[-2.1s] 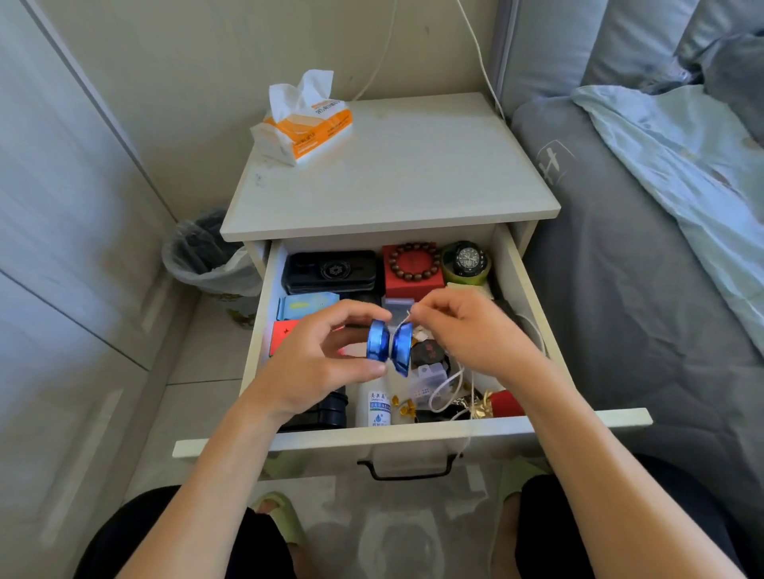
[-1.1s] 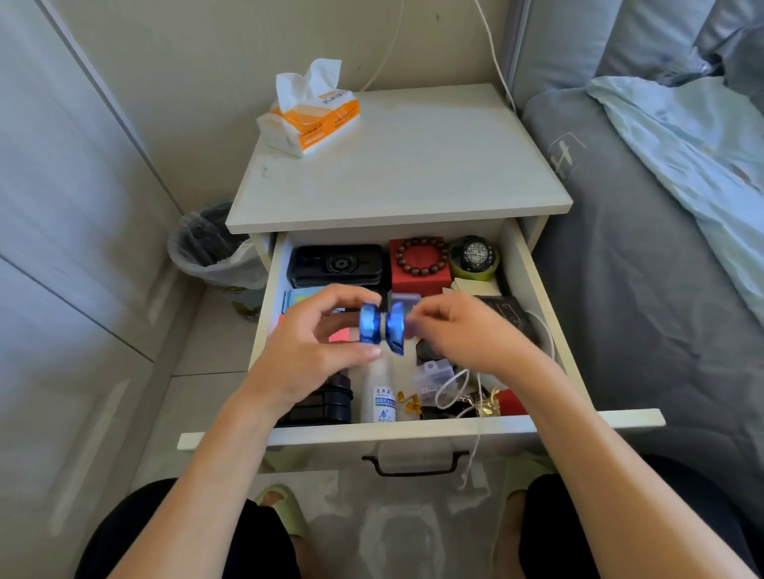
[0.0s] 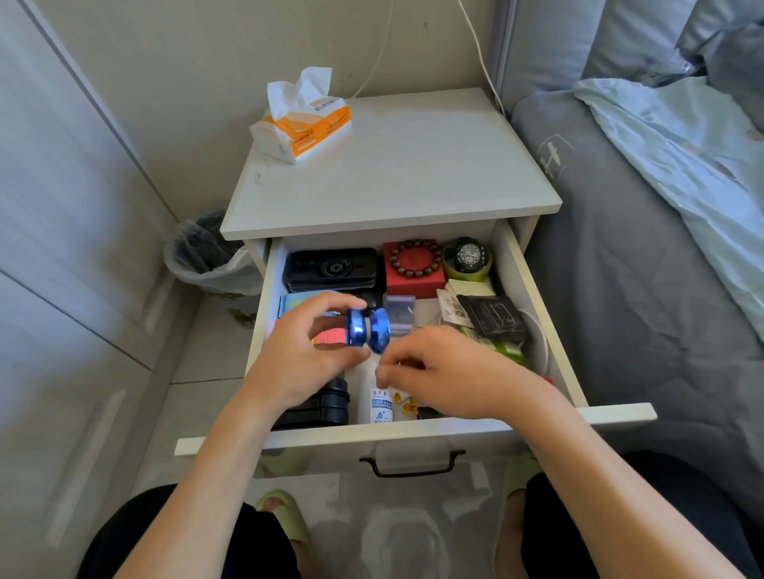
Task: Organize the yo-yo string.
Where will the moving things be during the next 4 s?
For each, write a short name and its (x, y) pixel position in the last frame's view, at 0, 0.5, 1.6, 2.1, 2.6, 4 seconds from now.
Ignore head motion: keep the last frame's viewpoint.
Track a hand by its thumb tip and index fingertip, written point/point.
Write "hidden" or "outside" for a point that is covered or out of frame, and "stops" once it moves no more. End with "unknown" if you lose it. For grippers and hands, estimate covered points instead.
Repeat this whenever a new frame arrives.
blue metal yo-yo: (368, 328) (372, 308) (371, 343) (363, 333) (385, 337) (357, 333)
left hand: (371, 355)/(369, 308) (377, 327)/(362, 289) (370, 355)/(375, 313) (358, 342)/(360, 334) (366, 356)/(375, 348) (340, 333)/(347, 329)
right hand: (378, 367)/(381, 387) (386, 337)/(394, 354) (383, 322)/(385, 343) (399, 309)/(399, 335) (391, 317)/(389, 342) (383, 337)/(391, 334)

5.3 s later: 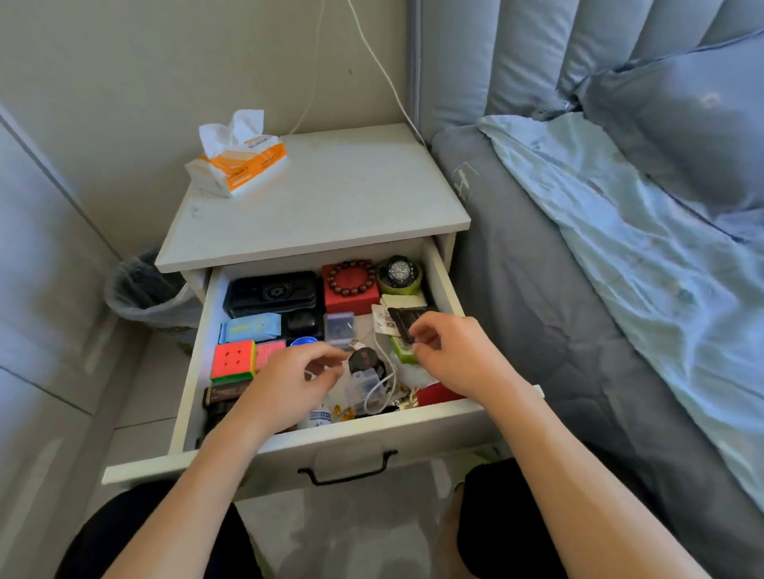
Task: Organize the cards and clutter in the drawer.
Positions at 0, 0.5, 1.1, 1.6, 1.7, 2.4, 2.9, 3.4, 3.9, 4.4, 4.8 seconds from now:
green wet wipes pack: (403, 350) (415, 353) (408, 336) (324, 332) (291, 353) (229, 394) stops
cream cartoon Passcard booklet: hidden hidden hidden hidden hidden (328, 351) (359, 318) (360, 283) (341, 298) (324, 331) (326, 309)
card with black ink illustration: (383, 320) (383, 313) (409, 297) (353, 290) (333, 317) (304, 315) (318, 308) (305, 322) (296, 298) (263, 340) (287, 274)
black and white packet with yellow squiggle: (408, 320) hidden hidden (379, 363) (364, 365) (320, 392) stops
left hand: (341, 365)/(352, 354) (358, 338)/(367, 337) (351, 315)/(356, 308) (318, 320)/(312, 284) (292, 337)/(298, 291) (250, 363)/(258, 319) (310, 299)/(314, 306) (294, 306)/(306, 305) (289, 316)/(294, 296) (276, 278)/(296, 288) (277, 286)/(299, 289)
right hand: (415, 344)/(407, 329) (380, 329)/(397, 303) (419, 323)/(409, 305) (348, 303)/(349, 288) (328, 316)/(325, 302) (316, 302)/(317, 303) (349, 280)/(349, 283) (388, 266)/(388, 266) (363, 284)/(370, 272) (341, 309)/(340, 283) (349, 297)/(354, 292)

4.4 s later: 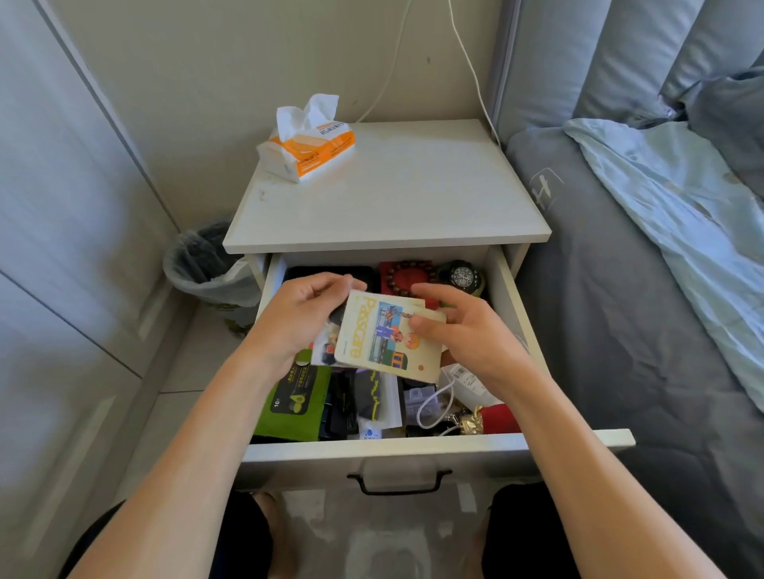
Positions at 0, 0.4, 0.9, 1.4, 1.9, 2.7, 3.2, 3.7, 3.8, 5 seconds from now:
cream cartoon Passcard booklet: (390, 337) (394, 314) (400, 353) (404, 337) (418, 303) (393, 304) (392, 309) (425, 320) (423, 322) (481, 346)
card with black ink illustration: (328, 339) (358, 272) (365, 323) (415, 285) hidden hidden hidden hidden hidden hidden
white charging cable: (436, 404) (436, 404) (436, 404) (436, 404) (436, 404) (427, 386) (423, 394) (427, 400) (427, 400) (467, 395)
left hand: (348, 276)/(367, 288) (347, 285)/(367, 290) (378, 290)/(387, 309) (393, 312)/(403, 298) (400, 284)/(402, 283) (374, 291)/(379, 290) (373, 294)/(377, 293) (412, 298)/(413, 297) (408, 302)/(409, 299) (450, 340)/(449, 340)
right hand: (412, 316)/(411, 288) (419, 304)/(423, 299) (407, 315)/(425, 260) (425, 310)/(422, 313) (489, 316)/(480, 324) (461, 355)/(460, 357) (445, 369)/(431, 347) (503, 355)/(483, 329) (484, 369)/(471, 345) (485, 408)/(476, 407)

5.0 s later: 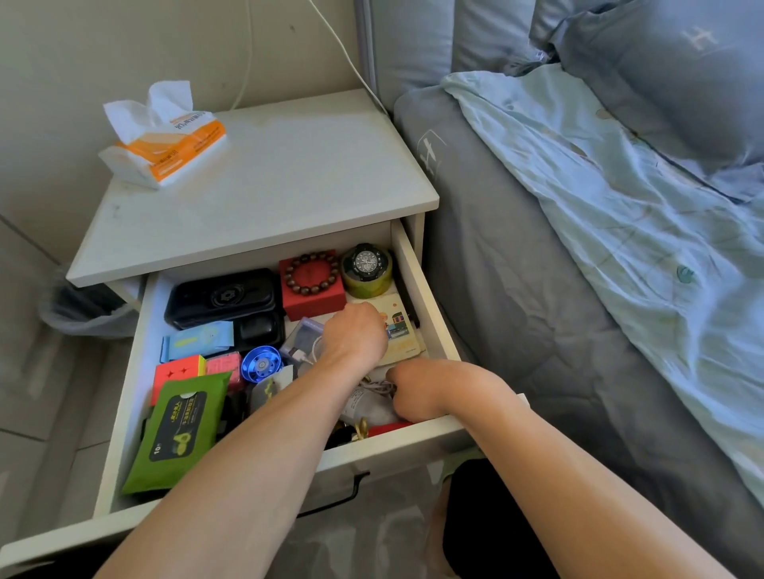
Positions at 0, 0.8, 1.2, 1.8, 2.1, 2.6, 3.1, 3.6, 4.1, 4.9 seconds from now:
cream cartoon Passcard booklet: (395, 328) (382, 322) (381, 325) (370, 313) stops
small bluish transparent case: (304, 340) (304, 340) (304, 340) (317, 339) (323, 339) (333, 338) (315, 341) (313, 344) (310, 343) (304, 342)
small metal nail clipper: hidden hidden hidden hidden hidden (348, 374) (334, 366) (341, 340) (318, 302) (269, 285)
white charging cable: (377, 387) (376, 375) (378, 375) (375, 374) (375, 374) (370, 378) (375, 367) stops
left hand: (362, 329)/(364, 328) (383, 362)/(356, 324) (385, 357)/(378, 313) (357, 360)/(354, 343) (375, 359)/(361, 335) (343, 345)/(342, 340) (319, 354)/(312, 355) (326, 358)/(322, 361) (324, 307)/(327, 309) (276, 294)/(272, 300)
right hand: (397, 395)/(394, 394) (394, 384)/(396, 384) (394, 383)/(397, 382) (389, 384)/(383, 365) (390, 381)/(389, 373) (384, 374)/(388, 369) (343, 366)/(349, 349) (347, 351)/(354, 349) (325, 325)/(327, 329) (298, 305)/(298, 315)

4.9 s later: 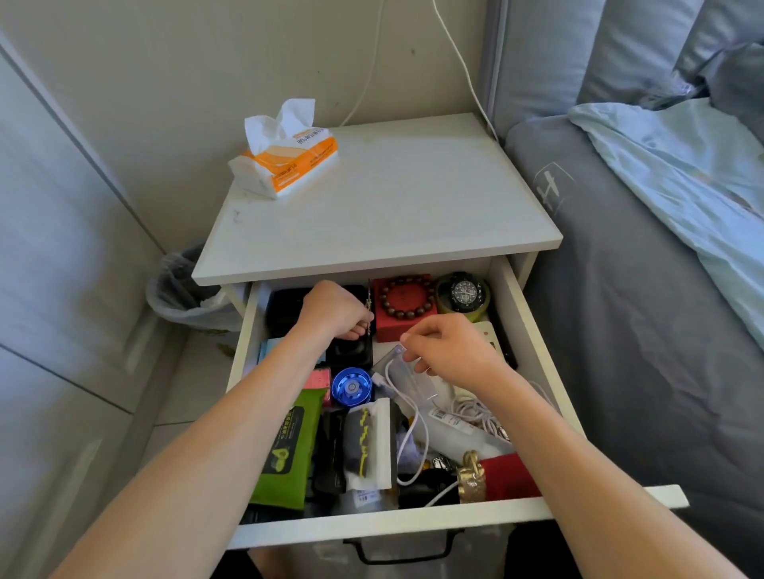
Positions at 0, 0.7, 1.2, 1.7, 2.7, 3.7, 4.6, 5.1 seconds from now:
black and white packet with yellow squiggle: (366, 444) (366, 444) (366, 444) (366, 444) (366, 444) (372, 446) (338, 457) (371, 453)
small bluish transparent case: (394, 370) (394, 370) (394, 370) (394, 370) (394, 370) (450, 370) hidden hidden
clear plastic box: hidden hidden hidden (410, 386) (429, 462) stops
small dark bottle with round cap: hidden hidden hidden hidden hidden hidden (377, 414) (395, 387)
left hand: (371, 315)/(367, 320) (361, 312)/(365, 302) (381, 327)/(386, 322) (405, 396)/(424, 371) (372, 406)/(391, 400) (378, 415)/(399, 395) (340, 401)/(332, 426) (408, 417)/(413, 357)
right hand: (402, 332)/(400, 343) (418, 343)/(416, 347) (444, 350)/(438, 347) (501, 384)/(480, 373) (432, 389)/(417, 381) (441, 382)/(464, 358) (370, 424)/(383, 405) (402, 362)/(418, 379)

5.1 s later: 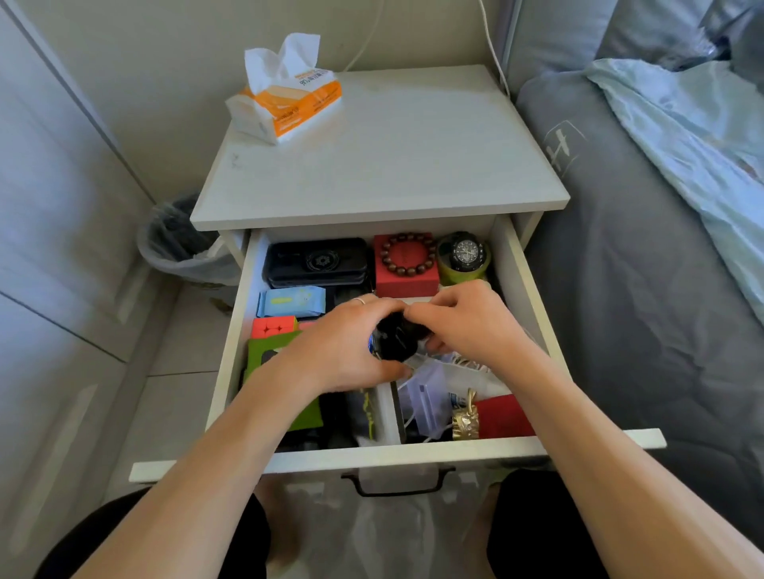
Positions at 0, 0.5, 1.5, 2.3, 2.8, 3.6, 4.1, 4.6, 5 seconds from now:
cream cartoon Passcard booklet: (474, 309) (474, 309) (474, 309) (475, 321) (468, 322) (460, 302) (460, 307) (468, 311) (475, 316)
small bluish transparent case: hidden (420, 342) (427, 344) (430, 299) (437, 303) (431, 306) (431, 307) (428, 306) (423, 309)
small dark bottle with round cap: (396, 337) (384, 298) (399, 314) hidden hidden hidden hidden hidden (386, 305)
left hand: (408, 365)/(415, 310) (398, 327)/(395, 282) (402, 320)/(410, 292) (421, 318)/(423, 294) (422, 307)/(425, 295) (416, 318)/(420, 305) (415, 324)/(411, 309) (412, 308)/(415, 297) (386, 357)/(406, 344)
right hand: (405, 312)/(419, 330) (426, 343)/(407, 322) (448, 338)/(453, 313) (458, 301)/(471, 298) (452, 322)/(467, 302) (447, 320)/(462, 301) (442, 326)/(464, 303) (437, 323)/(446, 314) (429, 400)/(406, 364)

